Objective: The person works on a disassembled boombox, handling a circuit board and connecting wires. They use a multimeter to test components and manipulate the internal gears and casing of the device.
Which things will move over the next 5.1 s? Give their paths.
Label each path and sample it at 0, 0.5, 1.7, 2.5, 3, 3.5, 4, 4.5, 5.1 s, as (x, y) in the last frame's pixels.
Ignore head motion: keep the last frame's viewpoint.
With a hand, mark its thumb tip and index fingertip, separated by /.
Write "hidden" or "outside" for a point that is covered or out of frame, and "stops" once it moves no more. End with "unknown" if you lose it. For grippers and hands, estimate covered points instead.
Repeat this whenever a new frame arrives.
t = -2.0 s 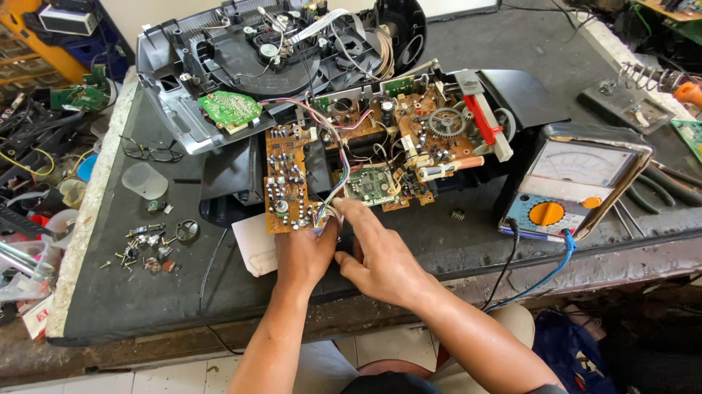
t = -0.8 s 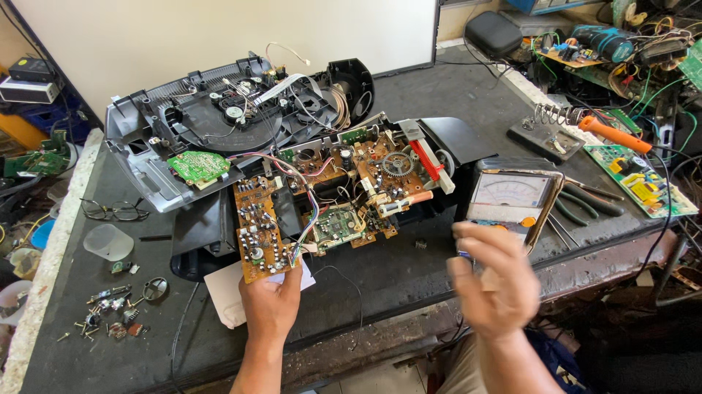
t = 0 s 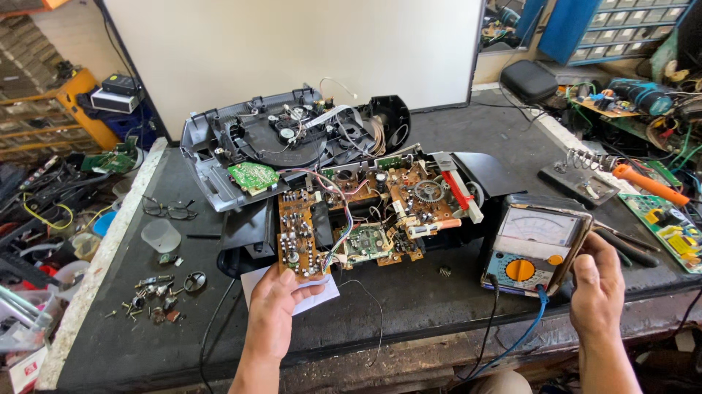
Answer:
silver boombox top cover with CD mechanism: (274, 144) (274, 144) (274, 142) (277, 136) (280, 137) (280, 144) (276, 140) (274, 92) (271, 118)
analog multimeter with orange dial: (532, 247) (529, 251) (526, 250) (535, 252) (551, 138) stops
left hand: (291, 275)/(306, 258) (291, 276)/(309, 268) (207, 137)/(201, 136) (220, 139)/(204, 125) (216, 146)/(208, 146) (209, 137)/(201, 137) (209, 129)/(197, 127) (182, 98)/(180, 119) (181, 101)/(181, 117)
right hand: (583, 259)/(584, 234) (583, 259)/(567, 247) (576, 258)/(562, 248) (588, 254)/(569, 241) (547, 121)/(535, 114) (359, 83)/(355, 89) (345, 96)/(343, 104) (357, 41)/(356, 40) (380, 52)/(384, 52)

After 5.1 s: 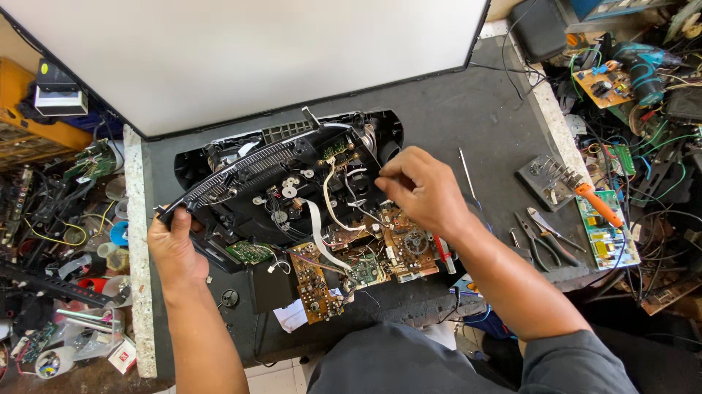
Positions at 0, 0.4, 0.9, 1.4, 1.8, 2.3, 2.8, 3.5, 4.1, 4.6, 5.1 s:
silver boombox top cover with CD mechanism: (269, 195) (283, 237) (330, 257) (326, 252) (317, 245) (314, 245) (314, 248) (311, 249) (309, 251) (309, 249) (279, 188)
left hand: (182, 206)/(183, 210) (216, 285)/(192, 261) (282, 318)/(287, 314) (276, 311)/(281, 308) (258, 296)/(261, 291) (257, 297)/(258, 292) (252, 297)/(256, 289) (254, 297)/(258, 292) (253, 301)/(256, 293) (250, 295)/(241, 281) (203, 201)/(186, 185)
right hand: (377, 180)/(381, 173) (388, 189)/(383, 177) (431, 218)/(426, 219) (426, 218)/(427, 220) (423, 203)/(421, 205) (419, 205)/(419, 209) (417, 208)/(415, 214) (410, 214)/(402, 214) (421, 213)/(409, 216) (424, 208)/(409, 211) (367, 158)/(368, 148)

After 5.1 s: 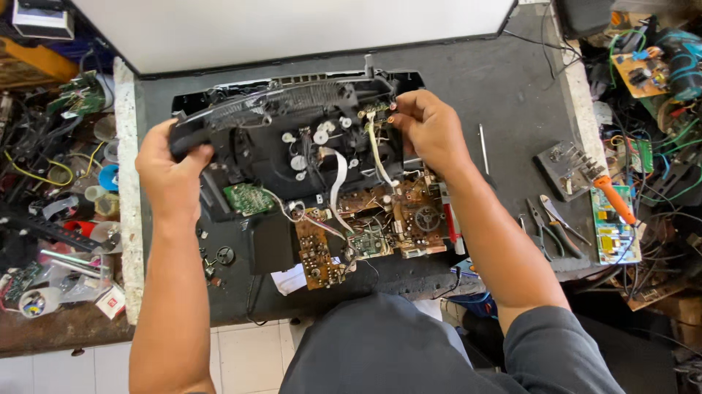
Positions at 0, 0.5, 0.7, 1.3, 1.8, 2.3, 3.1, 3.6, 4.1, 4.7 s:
silver boombox top cover with CD mechanism: (291, 142) (305, 138) (305, 141) (308, 145) (308, 142) (298, 149) stops
left hand: (206, 146)/(187, 126) (229, 129)/(217, 105) (230, 130)/(220, 110) (231, 137)/(212, 129) (228, 145)/(205, 136) (266, 239)/(262, 237) (315, 280)/(315, 270) (325, 278)/(320, 268) (300, 281)/(312, 269) (312, 334)/(314, 319)
right hand: (393, 119)/(396, 107) (393, 117)/(390, 108) (389, 123)/(387, 113) (389, 132)/(384, 122) (399, 137)/(397, 126) (372, 205)/(373, 195) (361, 227)/(361, 208) (375, 253)/(371, 228) (352, 329)/(354, 324) (384, 380)/(374, 373)

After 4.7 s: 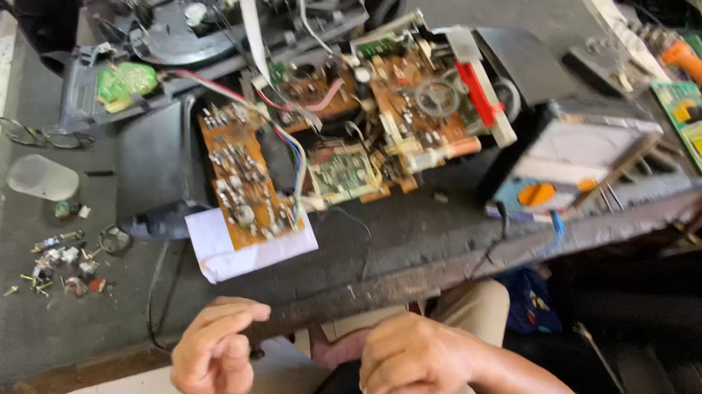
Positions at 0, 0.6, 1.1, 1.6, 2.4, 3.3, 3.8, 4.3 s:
analog multimeter with orange dial: (570, 164) (570, 164) (518, 171) (546, 168) stops
black power cord: (151, 306) (151, 306) (151, 306) (261, 355) (252, 361) (231, 343) (227, 339) (215, 344)
right hand: outside (616, 246)/(648, 226) (537, 189)/(544, 155) (520, 353)/(503, 343) (342, 345)/(331, 345) (366, 309)/(363, 310) (376, 298)/(377, 291) (367, 295)/(368, 286)

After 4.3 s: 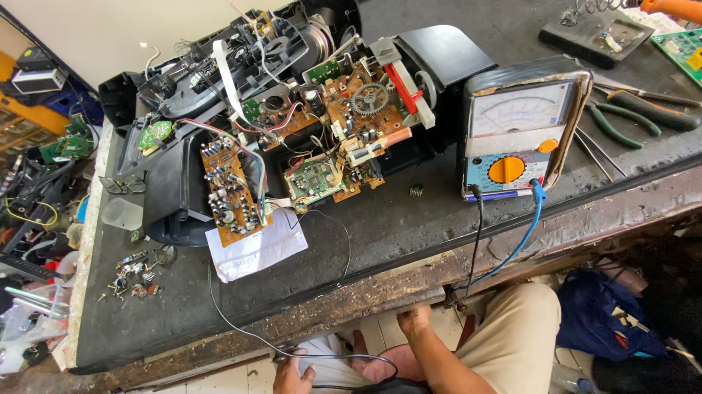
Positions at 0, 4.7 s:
black power cord: (263, 341) (214, 325)
left hand: (314, 365)/(307, 347) (86, 231)/(95, 212)
right hand: (411, 305)/(414, 297) (395, 263)/(409, 262)

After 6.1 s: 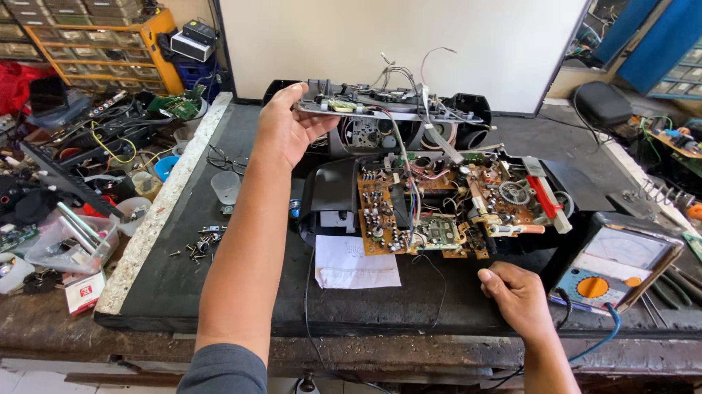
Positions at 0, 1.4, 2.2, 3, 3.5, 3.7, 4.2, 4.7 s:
silver boombox top cover with CD mechanism: (378, 105) (381, 121) stops
left hand: (300, 88)/(307, 88) (297, 132)/(314, 125) (305, 138)/(324, 134) (307, 139)/(325, 133) (316, 142)/(342, 156) (322, 145)/(344, 159) stops
right hand: (482, 271)/(489, 295) (526, 157)/(519, 154) (522, 168)/(510, 168) stops

